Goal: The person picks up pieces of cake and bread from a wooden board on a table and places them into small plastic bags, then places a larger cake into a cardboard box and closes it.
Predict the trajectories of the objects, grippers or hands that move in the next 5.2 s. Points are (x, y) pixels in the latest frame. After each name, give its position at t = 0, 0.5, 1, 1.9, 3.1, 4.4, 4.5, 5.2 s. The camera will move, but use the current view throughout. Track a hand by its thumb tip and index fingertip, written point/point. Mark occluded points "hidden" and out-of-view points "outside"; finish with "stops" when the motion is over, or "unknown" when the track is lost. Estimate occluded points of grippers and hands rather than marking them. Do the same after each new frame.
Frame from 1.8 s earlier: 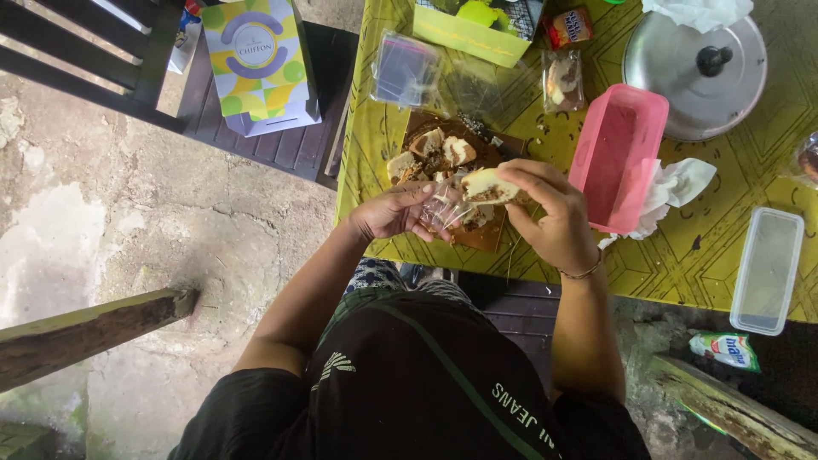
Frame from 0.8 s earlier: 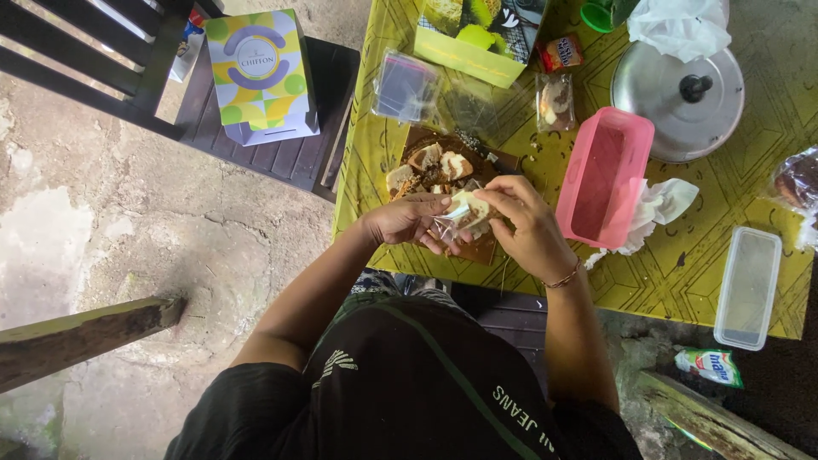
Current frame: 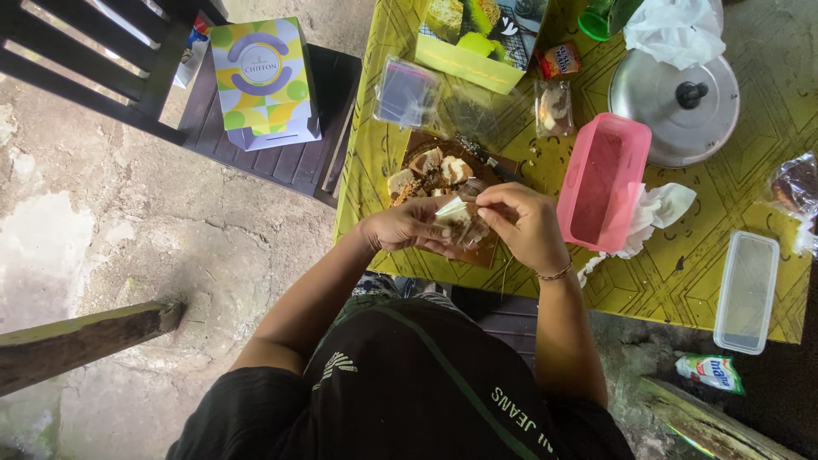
pale marbled cake slice: (458, 217) (456, 225) (460, 231) (467, 219) (470, 234) (476, 226) (475, 226) (471, 219)
small clear plastic bag: (460, 221) (459, 225) (463, 229) (469, 213) (470, 230) (477, 223) (477, 221) (474, 214)
left hand: (449, 234)/(474, 201) (458, 220)/(474, 211) (462, 213)/(485, 198) (450, 185)/(470, 186) (471, 223)/(480, 215) (480, 216)/(490, 197) (476, 210)/(486, 192) (460, 179)/(474, 185)
right hand: (482, 209)/(481, 196) (469, 224)/(474, 199) (477, 218)/(482, 191) (497, 211)/(503, 201) (486, 211)/(487, 207) (500, 200)/(499, 197) (518, 190)/(517, 189) (498, 198)/(493, 190)

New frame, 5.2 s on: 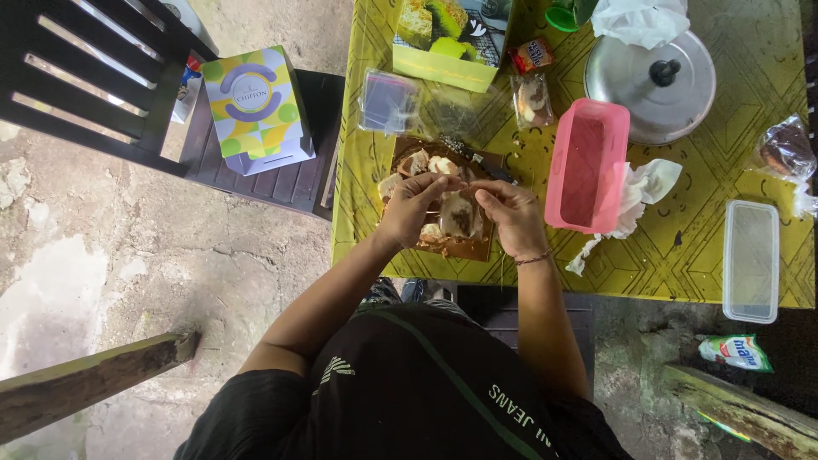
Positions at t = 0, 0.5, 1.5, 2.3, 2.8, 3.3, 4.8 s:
pale marbled cake slice: (458, 217) (454, 226) (470, 243) (500, 192) (488, 174) (529, 109) (531, 105)
small clear plastic bag: (460, 212) (456, 222) (471, 240) (499, 192) (489, 175) (527, 109) (533, 103)
left hand: (442, 179)/(457, 184) (447, 197)/(457, 196) (458, 215)/(465, 215) (471, 187)/(482, 200) (475, 184)/(476, 168) (429, 168)/(427, 159) (382, 186)/(383, 177)
right hand: (480, 193)/(476, 186) (486, 207)/(484, 198) (514, 232)/(508, 242) (519, 203)/(511, 191) (505, 197)/(501, 193) (536, 107)/(541, 109) (519, 189)/(525, 188)

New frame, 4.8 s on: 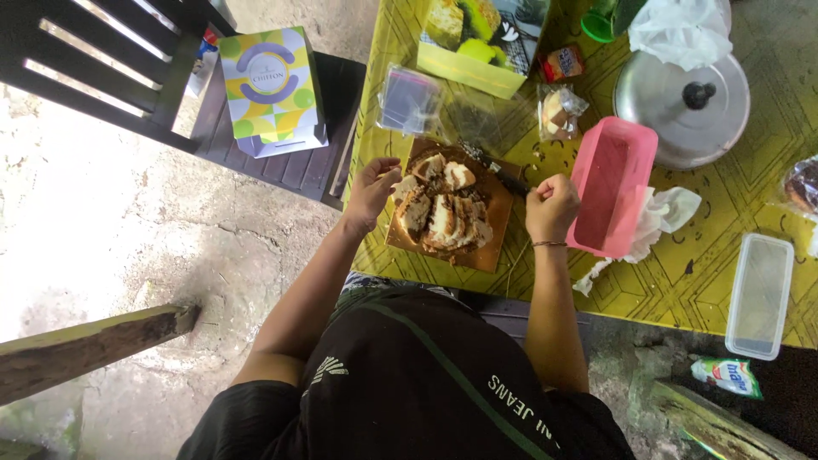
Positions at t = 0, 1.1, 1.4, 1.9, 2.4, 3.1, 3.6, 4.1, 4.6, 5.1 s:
small clear plastic bag: hidden (533, 90) (479, 167) (451, 185) (432, 166) (433, 167) (420, 165) (417, 161) (427, 153) (428, 164)
left hand: (398, 170)/(400, 162) (380, 148)/(383, 139) (444, 170)/(437, 97) (437, 185)/(444, 184) (417, 182)/(420, 176) (429, 175)/(433, 163) (419, 177)/(441, 153) (416, 194)/(439, 146) (415, 151)/(443, 140) (422, 166)/(447, 164)
right hand: (536, 188)/(543, 187) (552, 93)/(552, 95) (495, 156)/(493, 158) (527, 178)/(524, 157) (545, 181)/(569, 154) (429, 176)/(432, 167) (417, 172)/(421, 160) (409, 176)/(413, 164) (407, 178)/(412, 169) (401, 202)/(405, 186)

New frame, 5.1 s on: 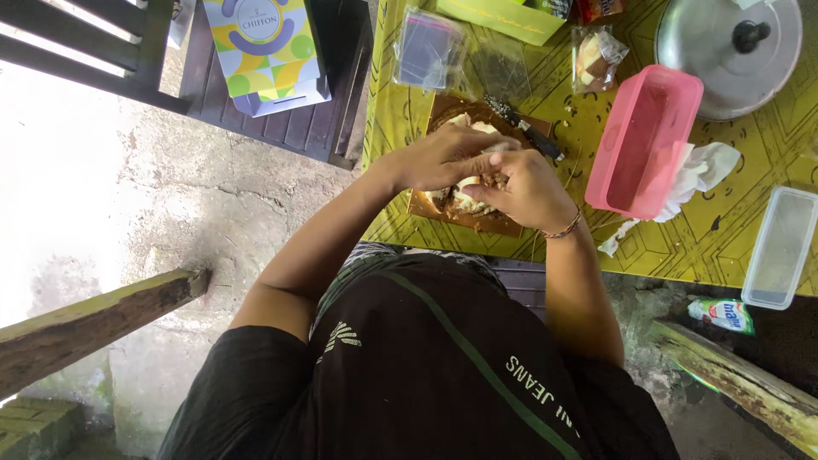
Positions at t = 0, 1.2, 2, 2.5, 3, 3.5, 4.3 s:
small clear plastic bag: (498, 148) (462, 138) (398, 108) (395, 118) (425, 110) (444, 122) (452, 124)
brown-crusted cake slice: (458, 123) hidden (442, 131) (442, 124) (496, 107) (478, 84) (465, 104)
left hand: (498, 155)/(517, 146) (468, 173)/(483, 132) (410, 148)/(410, 114) (404, 149)/(402, 113) (429, 142)/(430, 109) (456, 152)/(459, 119) (459, 154)/(466, 126)
right hand: (464, 191)/(467, 171) (464, 161)/(454, 144) (456, 130)/(452, 110) (437, 132)/(435, 123) (502, 95)/(502, 80) (479, 89)/(491, 60) (468, 106)/(484, 86)

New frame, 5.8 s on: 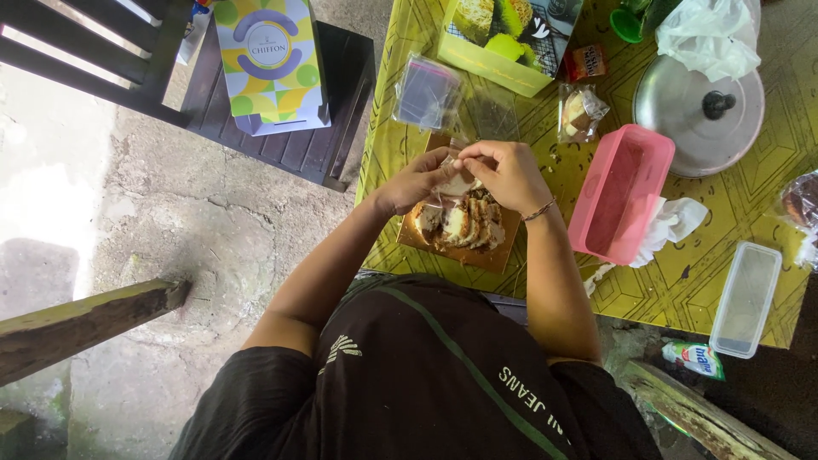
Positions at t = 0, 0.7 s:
left hand: (459, 167)/(468, 164) (456, 152)/(479, 151)
right hand: (465, 162)/(460, 156) (457, 202)/(462, 186)

